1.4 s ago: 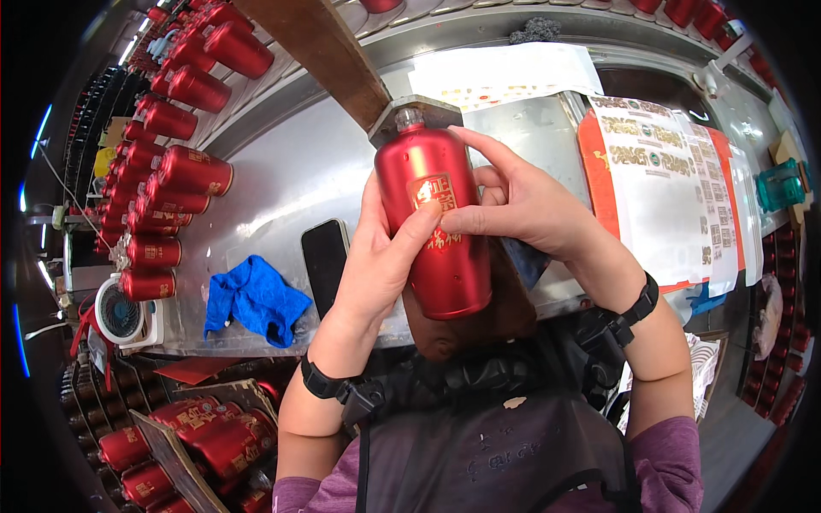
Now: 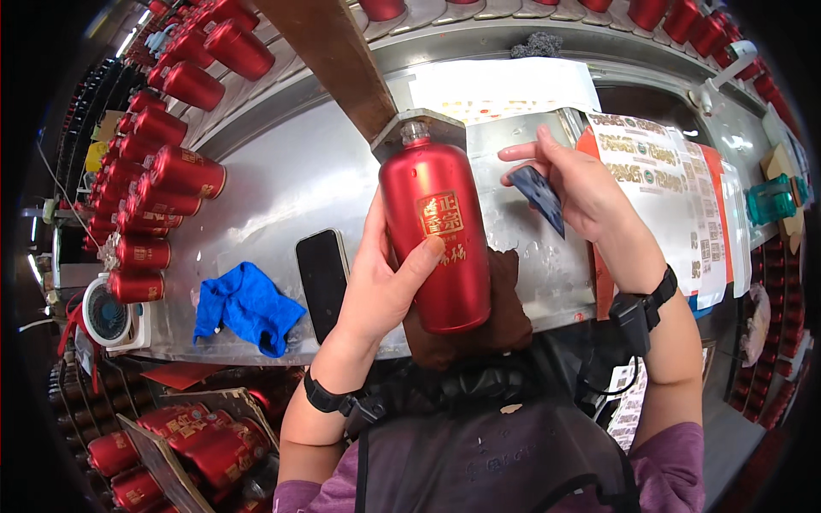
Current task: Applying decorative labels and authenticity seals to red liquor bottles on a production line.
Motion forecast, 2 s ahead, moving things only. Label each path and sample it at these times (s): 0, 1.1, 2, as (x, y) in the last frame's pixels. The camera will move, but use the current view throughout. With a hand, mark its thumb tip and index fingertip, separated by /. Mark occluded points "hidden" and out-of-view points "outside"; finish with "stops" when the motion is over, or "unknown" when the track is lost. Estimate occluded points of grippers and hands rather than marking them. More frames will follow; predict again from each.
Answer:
red liquor bottle with gold label: (435, 232) (439, 235) (421, 215)
dark blue scraper card: (539, 198) (452, 219) hidden
left hand: (441, 241)/(407, 175) (464, 282)/(392, 181) (462, 340)/(366, 217)
right hand: (528, 134)/(495, 154) (467, 193)/(456, 167) (455, 221)/(446, 209)

